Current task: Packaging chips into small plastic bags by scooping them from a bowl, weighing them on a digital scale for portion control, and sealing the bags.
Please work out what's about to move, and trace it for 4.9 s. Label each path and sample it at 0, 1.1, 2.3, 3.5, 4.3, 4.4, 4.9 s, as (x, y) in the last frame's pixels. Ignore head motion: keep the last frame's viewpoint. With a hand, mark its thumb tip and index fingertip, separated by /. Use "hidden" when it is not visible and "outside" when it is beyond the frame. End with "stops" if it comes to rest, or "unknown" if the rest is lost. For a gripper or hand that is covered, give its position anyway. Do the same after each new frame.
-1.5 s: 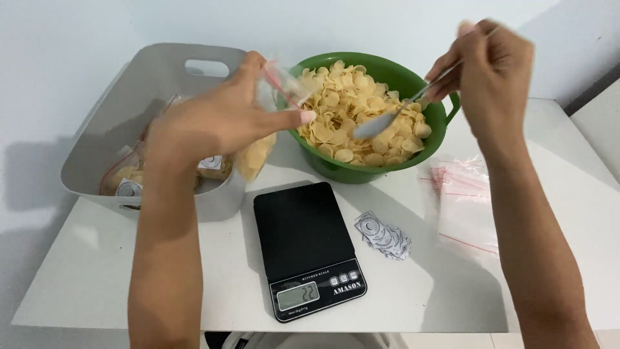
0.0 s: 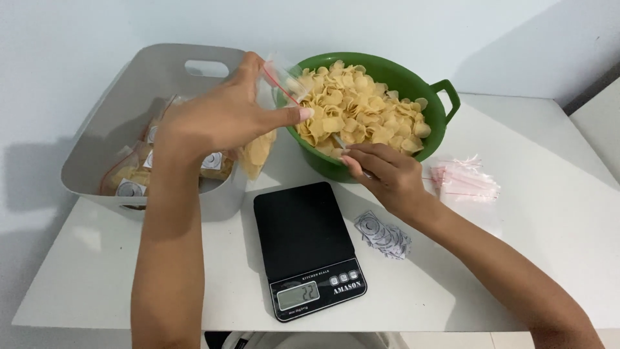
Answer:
clear zip bag of chips: (263, 126) (299, 138) (266, 124) (261, 124) (299, 137) (298, 137) (298, 130)
metal spoon: (341, 144) (415, 77) (399, 93) (336, 134) (404, 78) (404, 75) (403, 70)
left hand: (306, 109)/(271, 93) (339, 130)/(294, 80) (312, 102)/(268, 86) (304, 96)/(261, 85) (332, 129)/(295, 86) (335, 129)/(298, 90) (337, 121)/(292, 83)
right hand: (345, 164)/(345, 156) (479, 45)/(449, 72) (443, 50)/(434, 75) (351, 159)/(345, 149) (456, 62)/(448, 70) (459, 53)/(451, 62) (450, 67)/(433, 68)

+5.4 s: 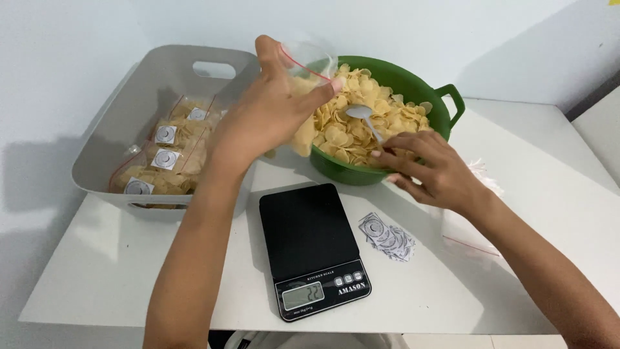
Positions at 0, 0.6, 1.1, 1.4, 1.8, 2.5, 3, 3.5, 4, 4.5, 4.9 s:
clear zip bag of chips: (303, 102) (338, 105) (303, 210) (308, 219) (307, 222) (309, 221) (309, 221) (309, 223) (305, 168) (282, 184) (291, 190)
left hand: (339, 81)/(287, 69) (357, 73)/(318, 75) (291, 214)/(279, 201) (294, 216)/(281, 206) (286, 211)/(270, 199) (258, 198)/(254, 204) (278, 200)/(273, 198) (298, 180)/(295, 184) (307, 176)/(303, 173) (273, 178)/(273, 173) (285, 176)/(283, 172)
right hand: (389, 178)/(376, 158) (349, 134)/(354, 126) (323, 209)/(322, 202) (328, 216)/(324, 210) (335, 206)/(336, 197) (355, 209)/(363, 217) (357, 209)/(358, 215) (352, 243)/(345, 239) (354, 288)/(339, 282) stops

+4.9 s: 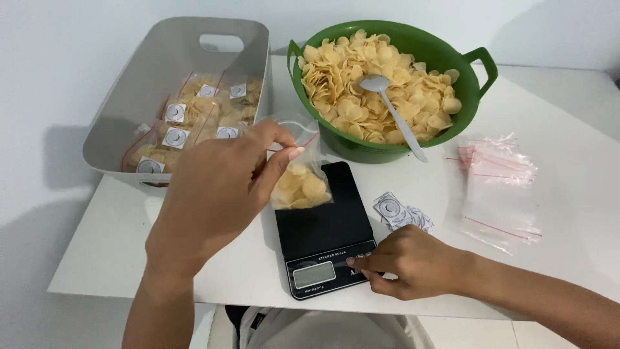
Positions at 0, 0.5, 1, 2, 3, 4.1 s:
clear zip bag of chips: (296, 171) (298, 170) (296, 172) (295, 170) (310, 167) (312, 105)
left hand: (289, 155)/(288, 151) (292, 155)/(287, 152) (292, 158)/(287, 154) (293, 157)/(287, 157) (306, 153)/(315, 143) (338, 127)/(329, 121)
right hand: (364, 272)/(346, 262) (364, 274)/(346, 262) (361, 275)/(346, 269) (362, 275)/(350, 272) (403, 132)/(378, 85) (404, 93)/(394, 45)

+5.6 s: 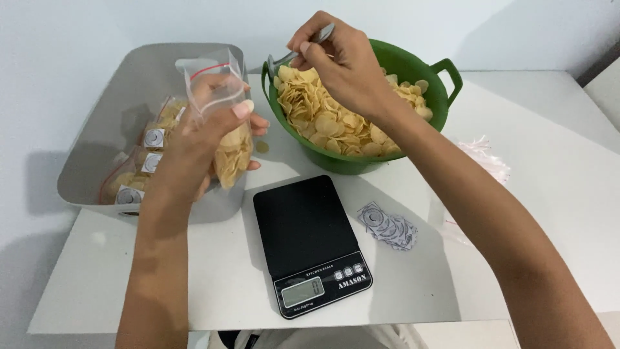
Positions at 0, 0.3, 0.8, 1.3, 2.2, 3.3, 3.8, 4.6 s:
clear zip bag of chips: (225, 121) (226, 121) (224, 121) (230, 118) (271, 107) (307, 101) (290, 107) (302, 111)
metal spoon: (298, 51) (297, 65) hidden hidden (368, 98) (389, 50) (447, 48) (408, 96)
left hand: (247, 106)/(243, 89) (248, 106)/(247, 89) (247, 104)/(244, 89) (252, 103)/(248, 85) (299, 102)/(281, 79) (331, 114)/(300, 95) (318, 128)/(287, 89) (332, 129)/(299, 102)
right hand: (306, 41)/(297, 48) (299, 53)/(293, 63) (287, 115)/(289, 110) (333, 124)/(318, 116) (381, 112)/(372, 103) (428, 37)/(409, 43) (499, 1)/(477, 25) (435, 78)/(418, 86)

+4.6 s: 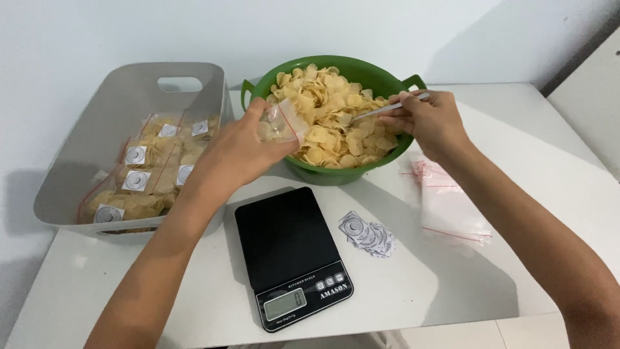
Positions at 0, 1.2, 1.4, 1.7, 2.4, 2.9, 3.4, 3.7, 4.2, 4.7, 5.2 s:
clear zip bag of chips: (277, 128) (295, 112) (295, 108) (278, 104) (247, 139) (278, 158) (271, 214) (285, 233) stops
metal spoon: (380, 111) (369, 67) (354, 53) (381, 28) (353, 126) stops
left hand: (305, 145)/(274, 119) (318, 126)/(278, 84) (314, 122)/(279, 86) (304, 117)/(273, 94) (265, 119)/(258, 121) (268, 166)/(265, 133) (260, 212)/(256, 210) (269, 222)/(269, 223) (247, 215)/(243, 218) (229, 208)/(235, 212) (240, 206)/(246, 203)
right hand: (403, 94)/(389, 101) (403, 30)/(387, 52) (377, 10)/(362, 38) outside/(414, 10) (371, 168)/(358, 151) (282, 192)/(303, 164) (285, 216)/(292, 197) (297, 225)/(298, 216) (311, 215)/(317, 204) (333, 203)/(331, 206) (333, 202)/(331, 205)

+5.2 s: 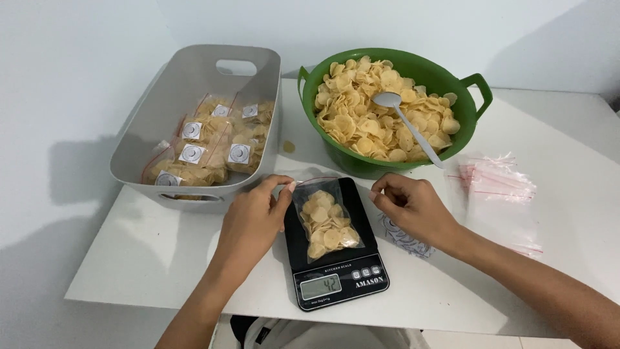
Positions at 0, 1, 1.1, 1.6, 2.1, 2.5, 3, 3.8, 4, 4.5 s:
clear zip bag of chips: (325, 220) (328, 221) (329, 220) (327, 220) (349, 188) (365, 123) (363, 105) (334, 112) (333, 114) (324, 123)
metal spoon: (407, 124) (407, 124) (407, 124) (407, 124) (407, 124) (407, 124) (407, 124) (421, 87) (427, 78) (431, 99)
left hand: (289, 188)/(292, 187) (312, 173)/(307, 181) (310, 173)/(308, 184) (315, 173)/(315, 180) (351, 150)/(350, 155) (375, 104)/(329, 27) (379, 124)/(373, 93) (358, 104)/(354, 64) (363, 116)/(349, 79) (357, 132)/(331, 93)
right hand: (376, 196)/(373, 199) (376, 204)/(371, 206) (376, 205)/(371, 207) (379, 211)/(372, 210) (420, 151)/(378, 137) (389, 91)/(387, 105) (416, 75)/(403, 55) (432, 85)/(431, 71) (454, 57)/(439, 63) (467, 73)/(445, 87)

